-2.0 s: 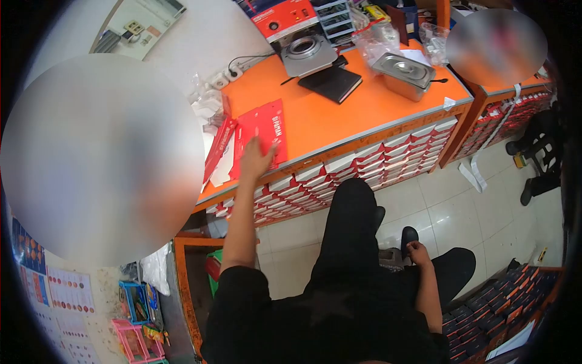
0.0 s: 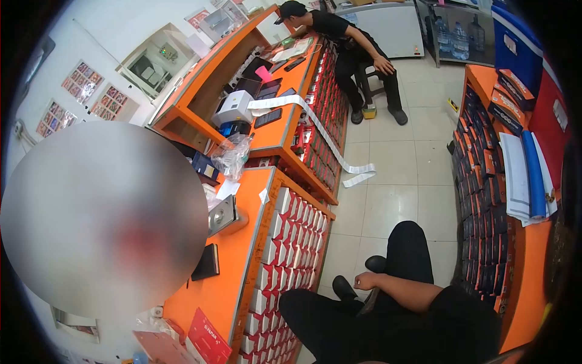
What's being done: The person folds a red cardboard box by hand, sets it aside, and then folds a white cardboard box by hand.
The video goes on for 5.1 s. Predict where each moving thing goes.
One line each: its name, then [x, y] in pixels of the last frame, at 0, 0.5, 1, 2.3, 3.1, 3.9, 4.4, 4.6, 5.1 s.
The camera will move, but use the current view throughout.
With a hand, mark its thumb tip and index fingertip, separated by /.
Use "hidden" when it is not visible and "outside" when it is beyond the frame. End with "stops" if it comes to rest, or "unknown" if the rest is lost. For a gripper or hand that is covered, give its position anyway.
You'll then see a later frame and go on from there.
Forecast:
stack of flat red-and-white cardboard box blanks: [166, 349] [163, 337] [251, 312] [288, 335] [291, 337] [285, 334] [290, 331] [295, 328] [307, 327]
left hand: [159, 359]/[157, 362] outside [225, 346]/[218, 334] outside/[261, 353] outside/[262, 356] [269, 356]/[261, 353] [269, 355]/[263, 347] [274, 343]/[268, 336] [292, 318]/[288, 316]
right hand: [352, 287]/[356, 284] [315, 283]/[311, 269] [308, 292]/[301, 277] [313, 309]/[307, 295] [320, 310]/[317, 304] [304, 310]/[301, 304] [314, 314]/[311, 304] [318, 314]/[315, 305] [311, 330]/[304, 321]

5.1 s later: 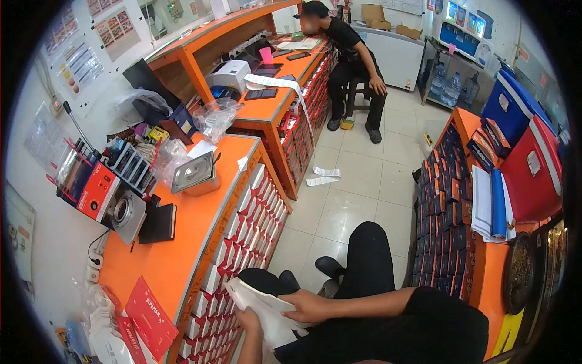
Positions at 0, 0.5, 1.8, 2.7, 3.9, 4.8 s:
stack of flat red-and-white cardboard box blanks: [268, 312] [269, 276] [303, 250] [319, 268] [313, 272] [354, 266]
left hand: [247, 302]/[242, 300] [222, 301]/[230, 281] [297, 318]/[282, 300] [321, 272]/[314, 255] [301, 254]/[299, 244] [366, 311]/[341, 237]
right hand: [285, 312]/[276, 302] [311, 264]/[309, 255] [370, 245]/[364, 234] [335, 239]/[319, 231] [331, 248]/[324, 264] [379, 190]/[361, 197]

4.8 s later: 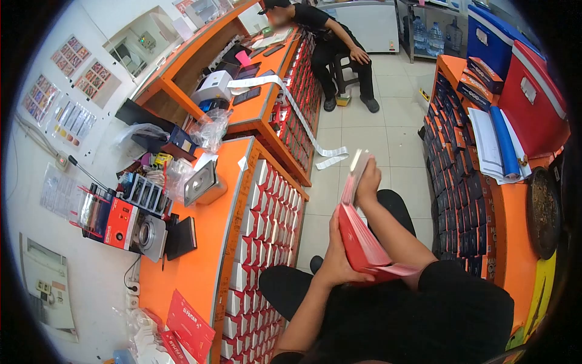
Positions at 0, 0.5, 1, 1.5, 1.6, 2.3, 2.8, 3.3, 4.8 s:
stack of flat red-and-white cardboard box blanks: [360, 235] [330, 246] [323, 248] [328, 247] [332, 249] [324, 222] [294, 274] [306, 283] [321, 258]
left hand: [375, 277]/[335, 207] [346, 272]/[329, 234] [331, 250]/[322, 234] [332, 253]/[325, 235] [330, 250]/[324, 231] [300, 235]/[312, 225] [258, 288]/[259, 285] [256, 282]/[249, 280] [279, 280]/[273, 278]
right hand: [371, 155]/[357, 166] [338, 174]/[332, 191] [331, 217]/[340, 195] [352, 217]/[353, 207] [354, 222]/[352, 212] [348, 207]/[346, 208] [322, 242]/[322, 239] [320, 251]/[318, 247] [341, 232]/[336, 230]

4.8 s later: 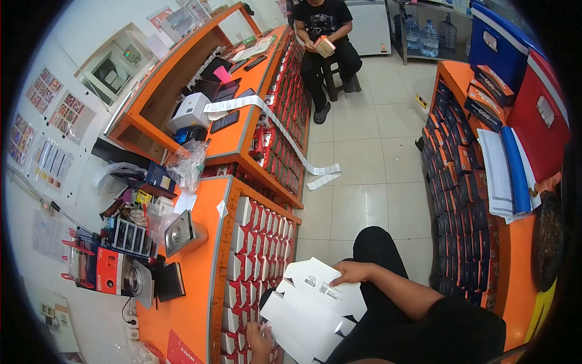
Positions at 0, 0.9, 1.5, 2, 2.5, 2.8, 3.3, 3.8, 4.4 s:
stack of flat red-and-white cardboard box blanks: [311, 308] [312, 309] [312, 317] [317, 318] [307, 324] [304, 316] [303, 308] [300, 306] [290, 315]
left hand: [270, 326]/[263, 326] [268, 318]/[265, 308] [270, 325]/[270, 325] [288, 330]/[274, 327] outside/[285, 348] [293, 363]/[287, 350] [293, 355]/[289, 347] [286, 343]/[286, 339] [300, 353]/[288, 342]
right hand: [330, 285]/[326, 279] [328, 281]/[324, 276] [329, 286]/[327, 278] [337, 289]/[334, 282] [334, 288]/[332, 283] [331, 286]/[330, 280] [327, 286]/[323, 281] [324, 285]/[322, 282] [313, 296]/[311, 292]

